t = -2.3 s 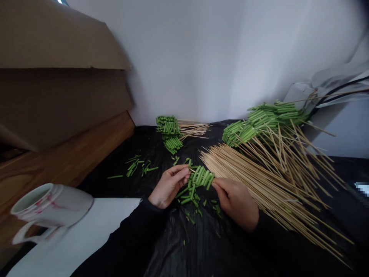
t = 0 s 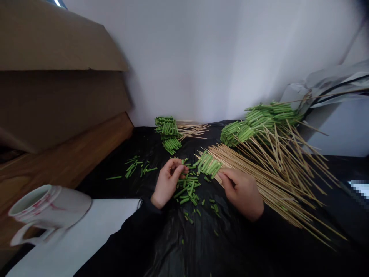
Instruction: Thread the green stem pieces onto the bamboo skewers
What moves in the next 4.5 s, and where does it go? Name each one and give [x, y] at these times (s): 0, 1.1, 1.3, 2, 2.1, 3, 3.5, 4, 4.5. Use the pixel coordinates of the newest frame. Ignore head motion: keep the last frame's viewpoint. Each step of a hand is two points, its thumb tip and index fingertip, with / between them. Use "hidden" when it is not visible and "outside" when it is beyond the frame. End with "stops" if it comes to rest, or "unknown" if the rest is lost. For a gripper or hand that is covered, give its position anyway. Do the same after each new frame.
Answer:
bamboo skewer loaded with green stem pieces: [210, 165] [203, 177] [203, 177] [203, 178] [203, 179] [202, 179] [202, 179] [201, 178] [206, 169]
green stem piece: [183, 164] [184, 166] [184, 166] [185, 168] [186, 168] [187, 168] [189, 169] [190, 170] [197, 164]
left hand: [186, 165]/[185, 164] [185, 168]/[186, 164] [186, 169]/[186, 164] [186, 170]/[186, 166] [186, 171]/[186, 167] [188, 171]/[187, 169] [190, 173]/[189, 172] [191, 174]/[189, 172] [196, 190]/[188, 190]
right hand: [222, 175]/[216, 178] [213, 184]/[210, 188] [214, 184]/[210, 189] [213, 185]/[212, 191] [213, 185]/[212, 192] [214, 186]/[214, 196] [214, 187]/[214, 197] [213, 185]/[211, 194] [218, 178]/[215, 183]

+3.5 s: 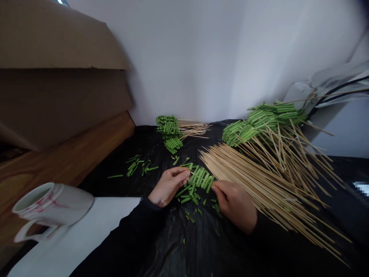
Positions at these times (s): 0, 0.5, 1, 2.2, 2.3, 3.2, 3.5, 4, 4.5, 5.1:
bamboo skewer loaded with green stem pieces: [204, 178] [202, 178] [208, 169] [205, 173] [205, 174] [202, 177] stops
green stem piece: [190, 168] [192, 169] [198, 163] hidden hidden hidden hidden hidden hidden hidden
green stem piece: hidden hidden hidden [185, 166] [184, 167] [185, 171] [187, 169] [187, 169] [189, 170] [190, 172]
left hand: [192, 173]/[191, 171] [193, 173]/[191, 171] [197, 190]/[189, 190] [186, 169]/[187, 165] [186, 168]/[187, 165] [187, 169]/[189, 168] [188, 170]/[188, 168] [187, 169]/[188, 168] [189, 172]/[190, 171] [191, 174]/[191, 173]
right hand: [215, 186]/[216, 197] [214, 185]/[212, 194] [220, 178]/[216, 183] [218, 182]/[214, 187] [217, 183]/[214, 188] [215, 185]/[213, 193] [215, 185]/[212, 192] [214, 185]/[213, 192] [214, 186]/[213, 194] [214, 187]/[213, 196]

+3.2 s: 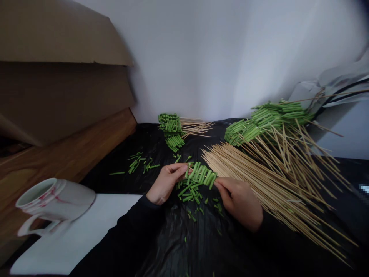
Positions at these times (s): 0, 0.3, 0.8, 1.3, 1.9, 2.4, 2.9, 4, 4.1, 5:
bamboo skewer loaded with green stem pieces: [205, 176] [205, 176] [205, 176] [204, 177] [204, 178] [212, 165] [208, 169] [204, 175] stops
left hand: [190, 167]/[191, 166] [190, 168]/[190, 167] [190, 167]/[190, 166] [192, 171]/[192, 169] [194, 172]/[193, 171] [179, 159]/[179, 159] [185, 175]/[186, 174] [187, 168]/[188, 164] stops
right hand: [217, 184]/[216, 192] [217, 185]/[215, 191] [217, 184]/[215, 191] [216, 185]/[215, 193] [216, 186]/[216, 195] [225, 176]/[221, 178] [221, 179]/[219, 184] [217, 184]/[214, 188] [217, 183]/[215, 189] [217, 184]/[215, 191]

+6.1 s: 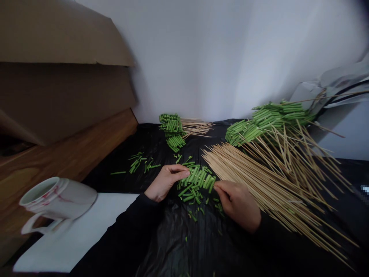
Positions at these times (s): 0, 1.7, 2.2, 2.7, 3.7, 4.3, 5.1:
thin bamboo skewer: hidden hidden hidden hidden [218, 160] [207, 167] [211, 171]
left hand: [191, 174]/[190, 173] [172, 112]/[166, 111] [178, 128]/[176, 126] [184, 163]/[186, 161] [198, 182]/[199, 180] [187, 159]/[186, 160] [191, 164]/[190, 163]
right hand: [216, 187]/[214, 194] [227, 173]/[219, 169] [225, 182]/[228, 184] [234, 174]/[235, 179] [225, 171]/[216, 177] [230, 178]/[216, 166] [227, 180]/[217, 170]

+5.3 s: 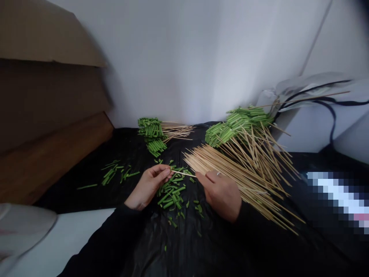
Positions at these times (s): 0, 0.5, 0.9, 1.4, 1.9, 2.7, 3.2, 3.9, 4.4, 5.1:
thin bamboo skewer: [191, 175] [189, 177] [180, 173] [184, 172] [185, 174] [185, 175] [186, 177] stops
curved green stem piece: [171, 169] [173, 170] [170, 170] [167, 171] [169, 176] [169, 174] [171, 175] [172, 173] [173, 173] [178, 174]
left hand: [173, 171]/[172, 171] [175, 173]/[174, 164] [176, 175]/[175, 166] [167, 168]/[172, 165] [171, 173]/[173, 169] [171, 173]/[172, 169] [173, 175]/[174, 171] [173, 173]/[173, 173] [175, 176]/[175, 176] [178, 178]/[178, 178]
right hand: [203, 182]/[196, 176] [198, 183]/[193, 174] [188, 176]/[184, 168] [195, 178]/[189, 170] [195, 180]/[189, 172] [195, 181]/[189, 173] [194, 183]/[189, 177] [195, 182]/[189, 176] [195, 184]/[189, 180] [191, 184]/[186, 181]

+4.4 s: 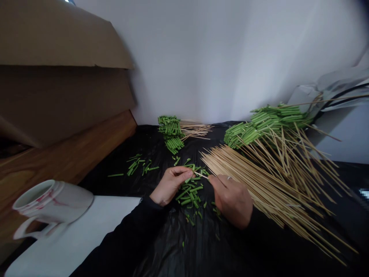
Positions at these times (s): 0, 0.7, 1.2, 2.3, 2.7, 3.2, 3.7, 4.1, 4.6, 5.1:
thin bamboo skewer: [204, 177] [203, 176] [200, 173] [206, 166] [202, 171] stops
curved green stem piece: [193, 171] [198, 172] [203, 176] [210, 172] [207, 176] stops
left hand: [194, 173]/[194, 174] [198, 176]/[197, 176] [198, 177]/[199, 174] [186, 166]/[185, 162] [182, 163]/[184, 159] [184, 165]/[185, 160] [185, 166]/[186, 162] [183, 165]/[183, 160] [184, 166]/[184, 161] [186, 167]/[185, 162]
right hand: [215, 184]/[208, 179] [211, 184]/[205, 180] [215, 180]/[209, 178] [220, 175]/[214, 170] [216, 179]/[211, 175] stops

